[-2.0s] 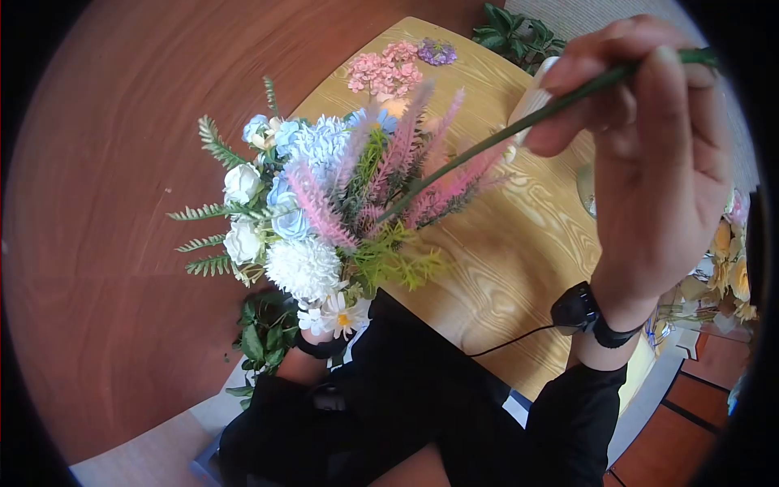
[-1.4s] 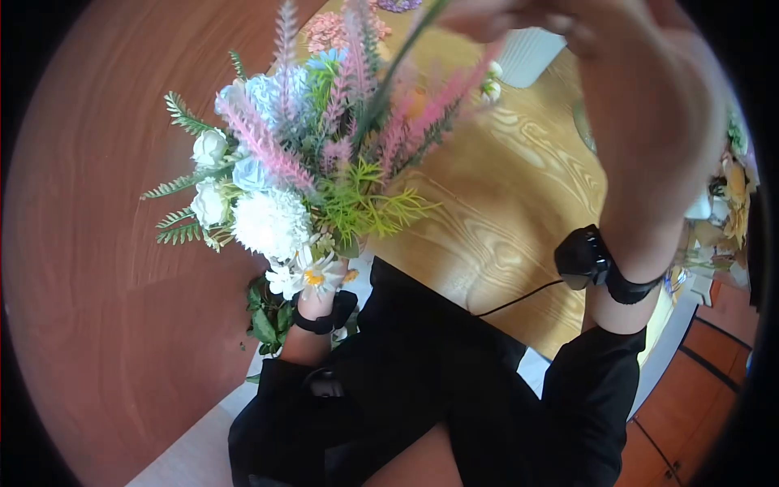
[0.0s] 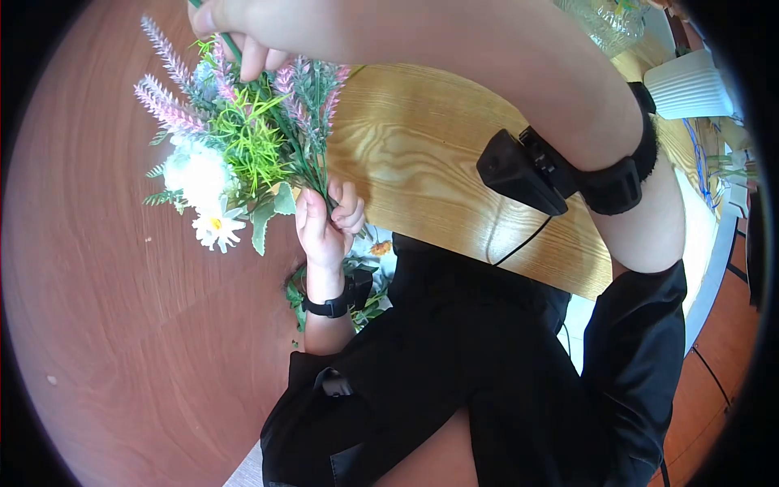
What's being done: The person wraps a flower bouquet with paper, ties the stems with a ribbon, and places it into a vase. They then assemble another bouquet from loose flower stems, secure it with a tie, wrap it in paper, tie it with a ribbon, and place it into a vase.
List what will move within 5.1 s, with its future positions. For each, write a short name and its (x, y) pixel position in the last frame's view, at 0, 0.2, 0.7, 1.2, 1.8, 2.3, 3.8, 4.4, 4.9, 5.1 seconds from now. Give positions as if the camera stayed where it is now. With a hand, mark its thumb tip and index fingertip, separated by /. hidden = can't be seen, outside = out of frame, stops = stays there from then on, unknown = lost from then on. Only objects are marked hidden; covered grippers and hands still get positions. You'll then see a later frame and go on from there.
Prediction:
mixed flower bouquet: (237, 140) (242, 143) (285, 131) (341, 102) (379, 81) (377, 72) (363, 82) (383, 84) (380, 92) (375, 98)
cream pompom flower stem: (250, 75) outside outside outside outside outside outside (554, 25) (510, 60) (500, 62)
pale blush rose stem: hidden hidden hidden hidden hidden hidden (621, 203) (723, 249) (693, 165) (660, 111)
left hand: (301, 192)/(335, 198) (306, 194)/(341, 197) (340, 187)/(353, 204) (389, 185)/(394, 167) (425, 162)/(425, 189) (424, 158)/(419, 191) (425, 171)/(429, 194) (445, 179)/(436, 201) (431, 180)/(434, 199) (424, 183)/(426, 198)
right hand: (175, 83)/(203, 81) (264, 63)/(259, 42) (196, 12)/outside outside outside outside (567, 7)/outside (535, 44)/(525, 17) (532, 84)/(516, 75) (524, 85)/(505, 75)

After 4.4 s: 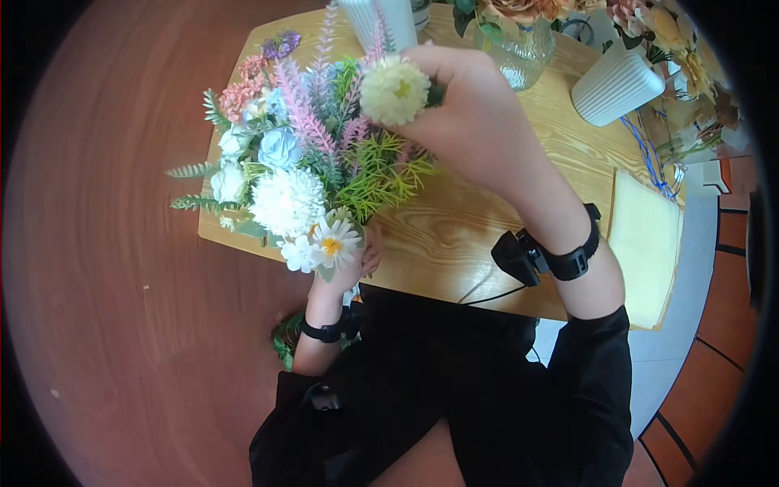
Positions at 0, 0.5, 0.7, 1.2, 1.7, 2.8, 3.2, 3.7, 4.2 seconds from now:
mixed flower bouquet: (310, 158) (314, 163) (314, 166) (284, 180) (157, 257) (231, 221) (264, 180) (297, 209) (313, 216)
cream pompom flower stem: (393, 91) (375, 129) (369, 132) (328, 128) (134, 248) (267, 131) (306, 121) (379, 109) hidden
pale blush rose stem: (643, 231) (531, 157) (461, 126) (296, 88) (296, 88) (349, 43) (403, 8) (89, 77) (63, 260)
left hand: (363, 229)/(366, 248) (360, 230)/(368, 246) (361, 233)/(364, 246) (323, 237)/(332, 253) (210, 287)/(231, 291) (280, 259)/(279, 247) (304, 237)/(299, 231) (315, 254)/(310, 246) (309, 256)/(306, 248)
right hand: (376, 115)/(370, 94) (394, 143)/(383, 139) (390, 146)/(376, 141) (365, 107)/(325, 70) (363, 161)/(364, 159) (387, 107)/(388, 104) (589, 3)/outside unknown

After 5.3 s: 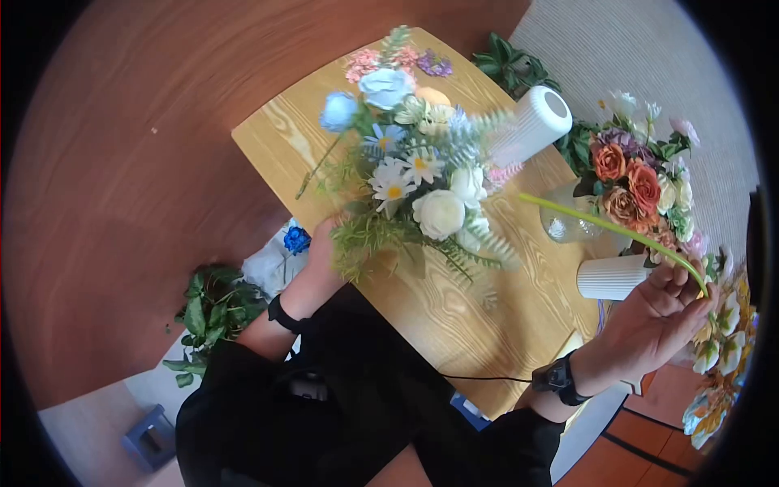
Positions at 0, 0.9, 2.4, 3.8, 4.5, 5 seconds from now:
mixed flower bouquet: (414, 164) (380, 139) (416, 150) (390, 167) stops
pale blush rose stem: (663, 250) (645, 268) (560, 220) (459, 182) (449, 211) (463, 227)
left hand: (372, 232)/(372, 218) (375, 217)/(367, 212) (390, 234)/(380, 217) (381, 241)/(387, 220) (365, 233)/(381, 213) (386, 240)/(390, 219)
right hand: (703, 317)/(708, 283) (678, 322)/(681, 286) (522, 199)/(519, 188) (446, 218)/(450, 191) (445, 232)/(451, 205) (458, 252)/(450, 226)

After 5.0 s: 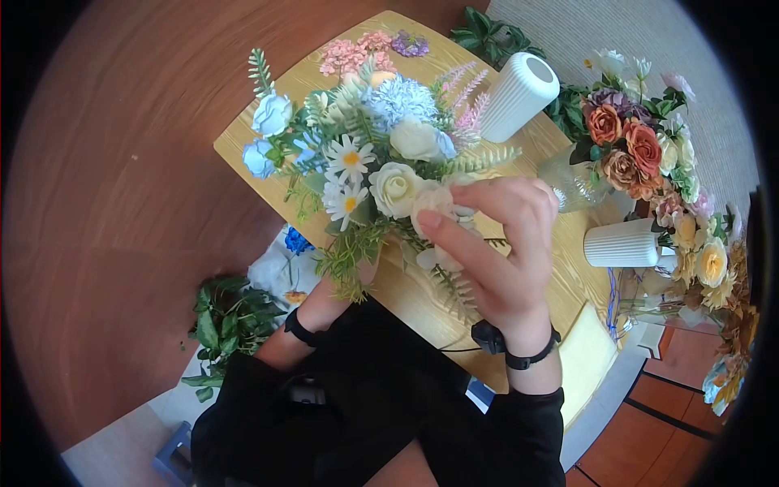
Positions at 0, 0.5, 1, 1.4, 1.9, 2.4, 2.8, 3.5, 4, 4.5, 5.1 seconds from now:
mixed flower bouquet: (371, 158) (373, 152) (366, 151) (354, 161) (180, 170) (310, 132) (417, 146) (455, 167) (436, 174) (465, 139) (470, 146)
cream pompom flower stem: hidden hidden hidden (480, 143) (189, 96) (348, 73) (488, 103) (527, 144) (492, 189) (533, 109) (527, 123)
pale blush rose stem: (438, 219) (418, 226) (388, 224) (334, 226) (116, 247) hidden hidden hidden hidden hidden hidden
left hand: (378, 233)/(379, 211) (386, 237)/(384, 213) (379, 233)/(379, 202) (359, 223)/(354, 195) (236, 212)/(259, 232) (296, 207)/(341, 238) (418, 251)/(428, 251) (438, 262)/(441, 260) (415, 269)/(428, 245) (407, 225)/(439, 238) (340, 176)/(333, 169)
right hand: (446, 241)/(431, 215) (440, 254)/(428, 233) (426, 258)/(410, 230) (509, 234)/(525, 209) (384, 253)/(379, 242) (328, 238)/(323, 219) (408, 231)/(397, 204) (452, 237)/(437, 207) (448, 220)/(436, 203) (434, 212)/(434, 211) (436, 203)/(436, 197)

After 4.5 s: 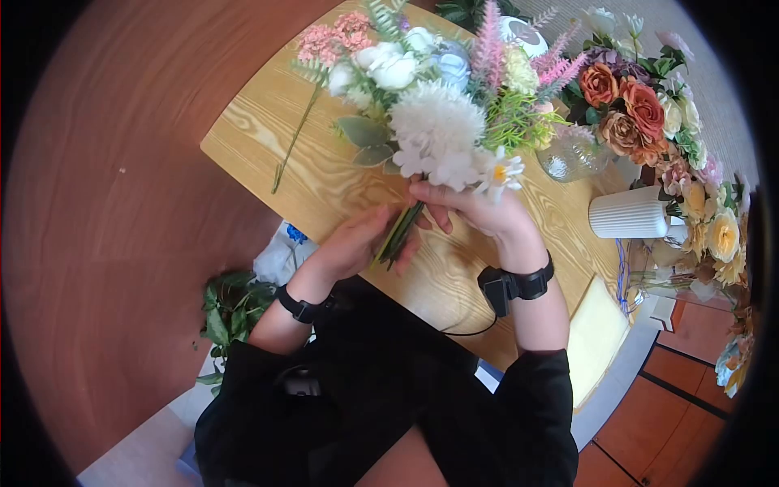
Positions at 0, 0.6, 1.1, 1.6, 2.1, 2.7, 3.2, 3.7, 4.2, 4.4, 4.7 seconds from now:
mixed flower bouquet: (444, 110) (452, 116) (466, 128) (467, 111) (476, 116) (453, 109) (440, 93) (439, 86) (451, 82) (336, 73) (265, 111)
cream pompom flower stem: (516, 71) (511, 86) (519, 105) (515, 93) (498, 80) (496, 77) hidden hidden hidden hidden hidden
pink blossom stem: (326, 46) (326, 46) (327, 42) outside (380, 10) outside (513, 16) outside outside (103, 158) (82, 265)
left hand: (389, 206)/(428, 217) (321, 162)/(313, 155) (281, 135)/(278, 135) (262, 169)/(275, 164) (347, 213)/(360, 211) (380, 178)/(389, 181) (419, 200)/(422, 205) (417, 179)/(419, 185) (378, 174)/(384, 173) (343, 167)/(342, 143) (271, 197)/(263, 174)
right hand: (417, 190)/(417, 189) (420, 180)/(420, 174) (439, 191)/(436, 182) (434, 179)/(436, 168) (432, 170)/(431, 158) (423, 174)/(424, 163) (418, 152)/(419, 156) (408, 155)/(409, 158) (391, 158)/(399, 162) (354, 178)/(366, 141) (277, 211)/(309, 164)

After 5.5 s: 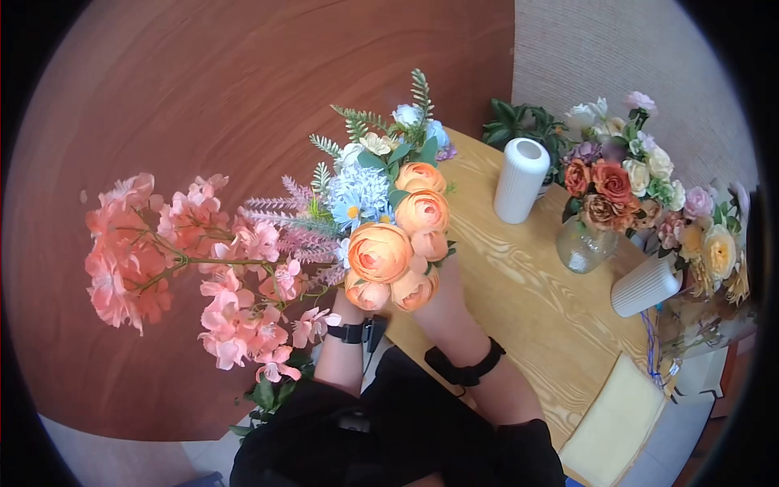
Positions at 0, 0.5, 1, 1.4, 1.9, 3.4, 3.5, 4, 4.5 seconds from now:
mixed flower bouquet: (380, 213) (466, 181) (473, 192) (446, 175) (455, 175) (449, 200) (450, 198) stops
cream pompom flower stem: hidden (417, 162) (517, 157) (494, 134) (447, 140) (438, 158) (442, 156) (446, 154) (450, 153)
pink blossom stem: (213, 265) (187, 214) (188, 226) (256, 183) (335, 138) (456, 126) (460, 124) (463, 120) (471, 124)
left hand: (377, 270)/(378, 254) (357, 298)/(351, 308) (335, 300)/(346, 306) (377, 280)/(397, 284) (371, 274)/(389, 272) (424, 265)/(424, 277) (424, 264)/(422, 277) (423, 264)/(423, 277) (421, 265)/(415, 280)
right hand: (378, 265)/(398, 236) (459, 222)/(464, 219) (456, 255)/(450, 247) (442, 241)/(437, 244) (425, 231)/(430, 236) (431, 249)/(425, 256) stops

